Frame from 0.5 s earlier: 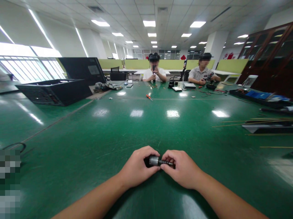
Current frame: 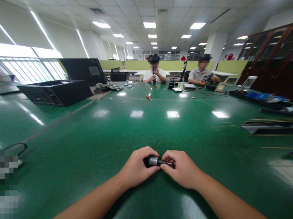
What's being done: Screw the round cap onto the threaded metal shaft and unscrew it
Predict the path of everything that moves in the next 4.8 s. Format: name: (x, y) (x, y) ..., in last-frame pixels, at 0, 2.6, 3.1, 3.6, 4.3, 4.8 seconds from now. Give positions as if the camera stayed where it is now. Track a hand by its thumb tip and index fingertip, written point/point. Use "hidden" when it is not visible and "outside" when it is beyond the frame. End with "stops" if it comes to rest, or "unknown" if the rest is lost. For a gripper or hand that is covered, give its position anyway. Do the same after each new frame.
metal shaft with round cylindrical head: (155, 161) hidden hidden (102, 163) (155, 163) (155, 164)
small metal coil spring: (165, 162) hidden hidden (101, 157) (163, 164) (164, 163)
right hand: (163, 167)/(163, 166) (157, 179)/(154, 170) (156, 184)/(152, 172) (157, 177)/(154, 164) (164, 170)/(160, 162) (162, 169)/(160, 168)

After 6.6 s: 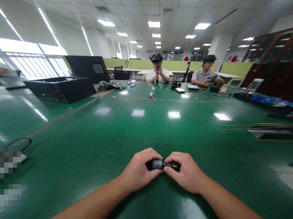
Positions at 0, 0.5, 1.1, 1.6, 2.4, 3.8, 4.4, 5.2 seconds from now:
metal shaft with round cylindrical head: (157, 164) (157, 163) (157, 163) (156, 162) (156, 161) (155, 159) (154, 158) (153, 157)
small metal coil spring: (168, 164) (168, 164) (168, 163) (168, 162) (169, 162) (170, 160) stops
left hand: (160, 169)/(163, 163) (159, 168)/(163, 162) (160, 168)/(163, 161) (159, 167)/(162, 160) (159, 166)/(161, 159) (158, 164)/(160, 157) (158, 163)/(160, 156) (156, 162)/(158, 155)
right hand: (166, 169)/(164, 169) (166, 169)/(165, 169) (166, 167)/(166, 168) (167, 166)/(167, 166) (167, 166)/(167, 165) (169, 163)/(168, 163) stops

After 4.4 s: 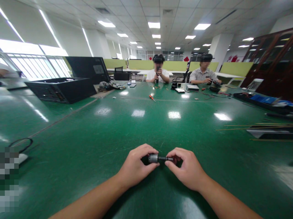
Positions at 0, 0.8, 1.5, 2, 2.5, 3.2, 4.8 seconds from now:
metal shaft with round cylindrical head: (153, 158) (153, 157) (152, 156) (152, 156) (151, 154) (146, 148) outside
left hand: (157, 163)/(159, 156) (155, 162)/(158, 154) (155, 160)/(157, 153) (154, 160)/(157, 153) (153, 158)/(156, 152) (151, 152)/(149, 143) (170, 198)/(182, 200)
right hand: (168, 162)/(167, 162) (168, 161)/(168, 161) (168, 161)/(168, 161) (169, 160)/(168, 160) (169, 160)/(168, 160) (171, 151)/(171, 158) (166, 206)/(165, 192)

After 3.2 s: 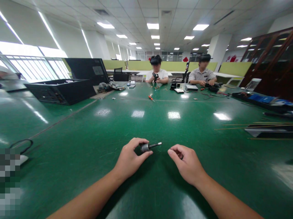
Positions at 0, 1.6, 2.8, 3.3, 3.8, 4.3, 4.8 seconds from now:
metal shaft with round cylindrical head: (145, 148) outside outside (94, 186) (134, 170) (157, 160) (159, 162)
left hand: (150, 152)/(149, 143) (168, 196)/(180, 198) unknown
right hand: (169, 151)/(170, 158) (165, 204)/(164, 191) (179, 142)/(173, 147) (177, 146)/(172, 149) (177, 145)/(171, 143) (172, 165)/(166, 149) (168, 169)/(164, 163)

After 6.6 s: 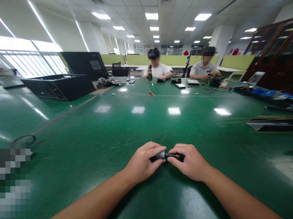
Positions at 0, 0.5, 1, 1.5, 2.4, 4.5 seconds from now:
metal shaft with round cylindrical head: (161, 155) (160, 155) (160, 154) (158, 153) (157, 151) outside
small metal coil spring: hidden (173, 155) (173, 154) (174, 153) (174, 151) (165, 171)
left hand: (164, 159)/(169, 150) (163, 159)/(168, 150) (162, 158)/(168, 149) (161, 157)/(166, 148) (159, 154)/(164, 146) (115, 204)/(116, 185)

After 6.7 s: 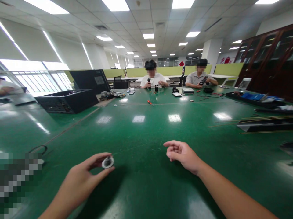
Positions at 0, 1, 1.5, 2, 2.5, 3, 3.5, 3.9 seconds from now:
metal shaft with round cylindrical head: (108, 162) (156, 152) stops
left hand: (114, 167)/(111, 157) (161, 160)/(163, 153) (161, 160)/(163, 152) (161, 160)/(164, 153) (160, 159)/(163, 153) (160, 159)/(163, 152) stops
right hand: (167, 155)/(163, 147) (166, 161)/(163, 157) (165, 157)/(164, 160) (165, 158)/(163, 159) (165, 158)/(163, 160) (165, 158)/(163, 159) (165, 157)/(164, 157) (166, 156)/(164, 156)

